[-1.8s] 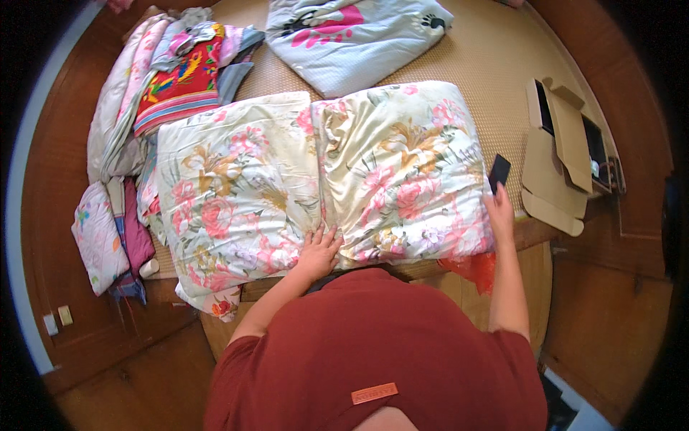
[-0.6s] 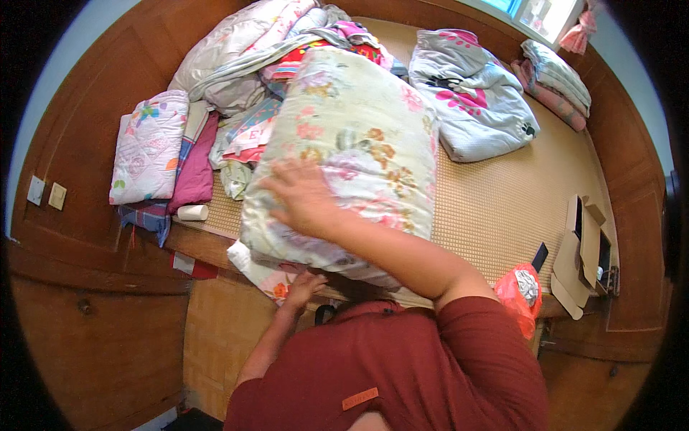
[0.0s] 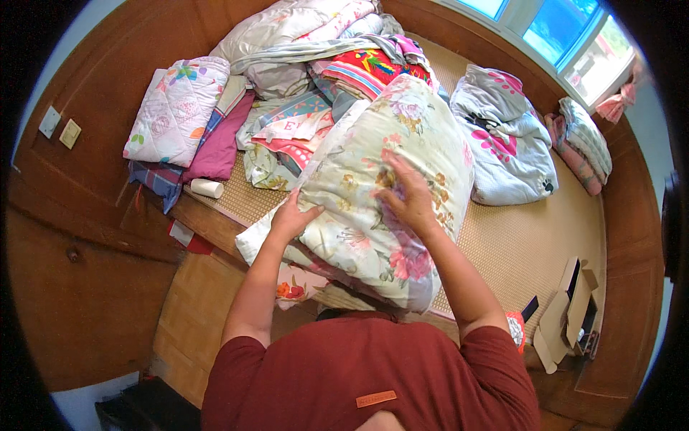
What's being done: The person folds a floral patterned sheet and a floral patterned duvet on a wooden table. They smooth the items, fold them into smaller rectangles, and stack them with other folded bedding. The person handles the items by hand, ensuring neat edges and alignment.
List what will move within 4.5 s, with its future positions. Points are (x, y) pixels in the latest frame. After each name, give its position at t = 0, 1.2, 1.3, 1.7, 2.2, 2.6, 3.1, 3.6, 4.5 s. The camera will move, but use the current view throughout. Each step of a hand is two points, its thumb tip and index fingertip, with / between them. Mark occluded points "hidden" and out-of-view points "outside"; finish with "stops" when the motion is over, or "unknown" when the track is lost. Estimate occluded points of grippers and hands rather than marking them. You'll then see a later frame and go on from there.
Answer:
cream floral duvet: (382, 194) (370, 198) (371, 197) (447, 218) (491, 255) (484, 257) stops
pink floral sheet with white border: (282, 272) (282, 272) (282, 272) (282, 272) (282, 272) (282, 272) (301, 222) (325, 241) (335, 258)
left hand: (318, 211)/(300, 193) (282, 214)/(282, 208) (280, 210)/(282, 201) (368, 249)/(375, 220) (431, 265)/(422, 254) (345, 258)/(339, 248) (252, 244)/(248, 241) (351, 299)/(357, 292) (279, 245)/(278, 240)
right hand: (386, 195)/(392, 164) (439, 229)/(434, 235) (437, 228)/(425, 231) (494, 282)/(487, 274) (519, 303)/(525, 301) (518, 303)/(526, 303) (471, 272)/(482, 263) (378, 255)/(379, 247) (393, 275)/(395, 273)

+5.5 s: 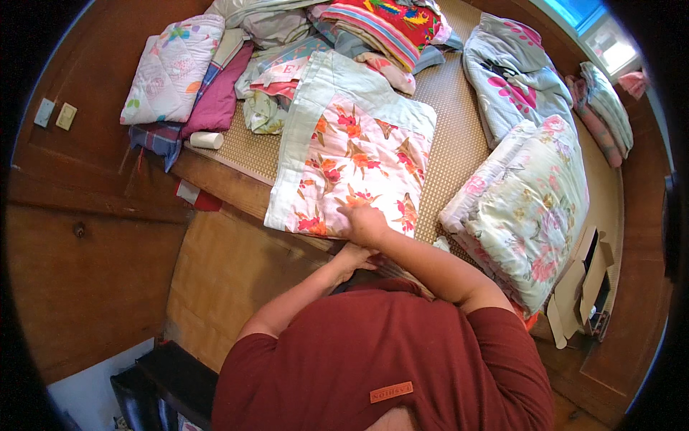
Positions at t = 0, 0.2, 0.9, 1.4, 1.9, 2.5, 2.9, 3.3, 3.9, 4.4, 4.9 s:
pink floral sheet with white border: (353, 156) (358, 156) (408, 176) (394, 140) (329, 104) (326, 172) (324, 172) (314, 166) (295, 138) (295, 137) (310, 137)
left hand: (381, 243)/(383, 241) (384, 250)/(385, 248) (280, 207)/(293, 211) (264, 63)/(273, 61) (163, 187)/(173, 174) (197, 230)/(207, 226) (185, 211)/(198, 208) (192, 191)/(197, 188) (255, 180)/(264, 179) (271, 201)/(275, 186) (236, 146)/(249, 139)
right hand: (343, 233)/(341, 212) (349, 228)/(351, 223) (522, 235)/(515, 231) (546, 129)/(541, 129) (530, 200)/(521, 192) (462, 215)/(459, 215) (456, 213)/(456, 208) (447, 175)/(448, 172) (273, 174)/(271, 161) (254, 202)/(263, 178) (365, 231)/(377, 211)

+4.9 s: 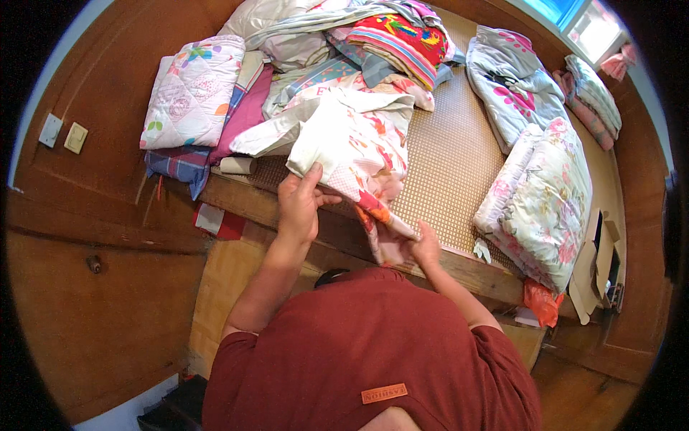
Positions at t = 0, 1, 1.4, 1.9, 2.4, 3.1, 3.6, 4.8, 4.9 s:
pink floral sheet with white border: (350, 156) (377, 183) (397, 217) (420, 220) (409, 213) (438, 211) (458, 92) (411, 37) (382, 8)
left hand: (316, 166)/(325, 160) (331, 178)/(334, 175) (376, 213)/(361, 196) (355, 138)/(366, 135) (401, 204)/(406, 202) (313, 183)/(313, 187) (121, 53)/(129, 46) unknown
right hand: (410, 239)/(419, 220) (464, 256)/(457, 242) (489, 285)/(487, 272) (522, 230)/(534, 218) (449, 194)/(448, 188) (569, 184)/(566, 178) (647, 140)/(642, 124) unknown

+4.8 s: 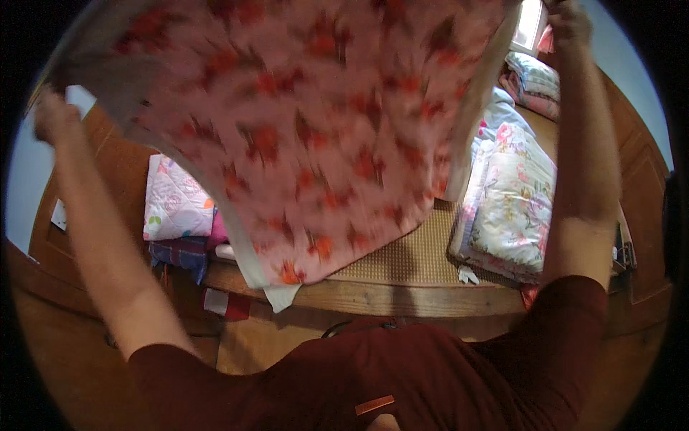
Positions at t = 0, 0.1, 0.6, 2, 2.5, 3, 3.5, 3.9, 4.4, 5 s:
pink floral sheet with white border: (318, 124) (300, 100) (366, 205) (378, 251) (378, 243) (382, 252) (392, 250) (399, 253) (386, 252) (357, 269)
right hand: (498, 8)/(493, 10) outside (552, 190)/(546, 183) (440, 239)/(436, 235) (409, 284)/(403, 263) (391, 242)/(392, 242) (436, 305)/(442, 311) (460, 290)/(463, 285) (442, 246)/(441, 242) (416, 293)/(417, 293)

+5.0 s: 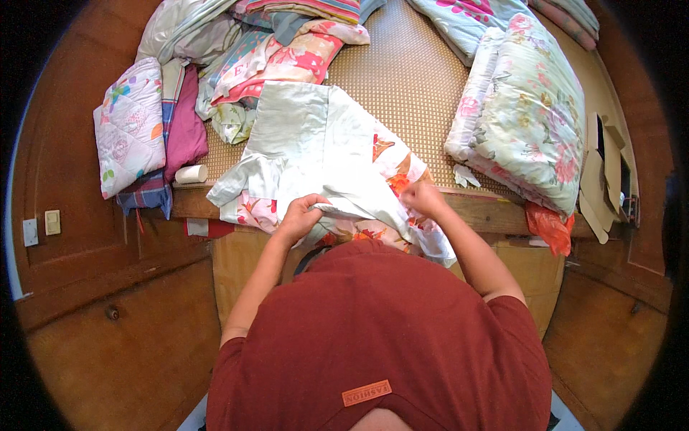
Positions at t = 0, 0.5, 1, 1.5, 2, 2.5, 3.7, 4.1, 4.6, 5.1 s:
pink floral sheet with white border: (328, 172) (318, 171) (313, 170) (310, 169) (375, 176) (384, 194) (395, 225) (419, 218) (422, 207) (410, 201)
left hand: (322, 212)/(331, 208) (332, 217)/(339, 210) (341, 184)/(346, 172) (356, 185)/(357, 172) (358, 173)/(370, 155) (322, 144)/(339, 136) (334, 218)/(338, 186) (294, 222)/(297, 214) (270, 194)/(273, 184) (268, 155)/(268, 146)
right hand: (404, 200)/(404, 198) (368, 177)/(369, 175) (376, 169)/(374, 165) (375, 190)/(370, 167) (574, 234)/(570, 200) (573, 313)/(568, 310) (641, 283)/(627, 288) (656, 264)/(648, 273) (664, 217)/(659, 200) (650, 188)/(639, 165)

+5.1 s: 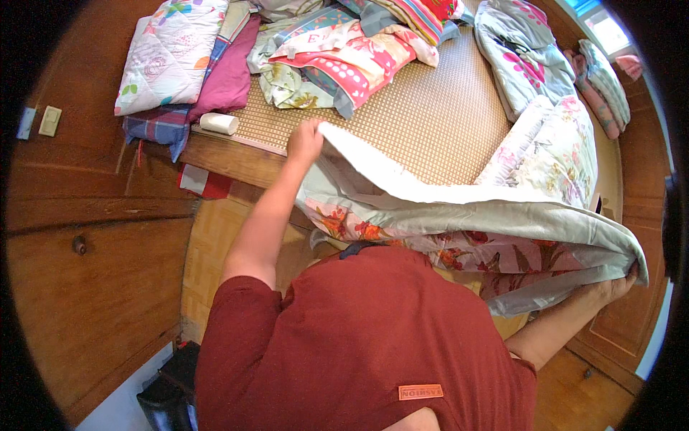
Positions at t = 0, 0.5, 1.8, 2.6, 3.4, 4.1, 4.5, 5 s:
pink floral sheet with white border: (458, 221) (450, 191) (463, 201) (566, 50) (372, 124) (355, 127) (351, 119) (352, 87)
left hand: (320, 133)/(321, 124) (333, 181)/(342, 174) (366, 134)/(371, 114) unknown
right hand: (633, 262)/(630, 243) (613, 279)/(612, 263) (599, 299)/(599, 289) (663, 173)/(661, 161) (529, 209)/(530, 200) (532, 207)/(532, 199) (508, 147)/(506, 135) (367, 125)/(354, 117)

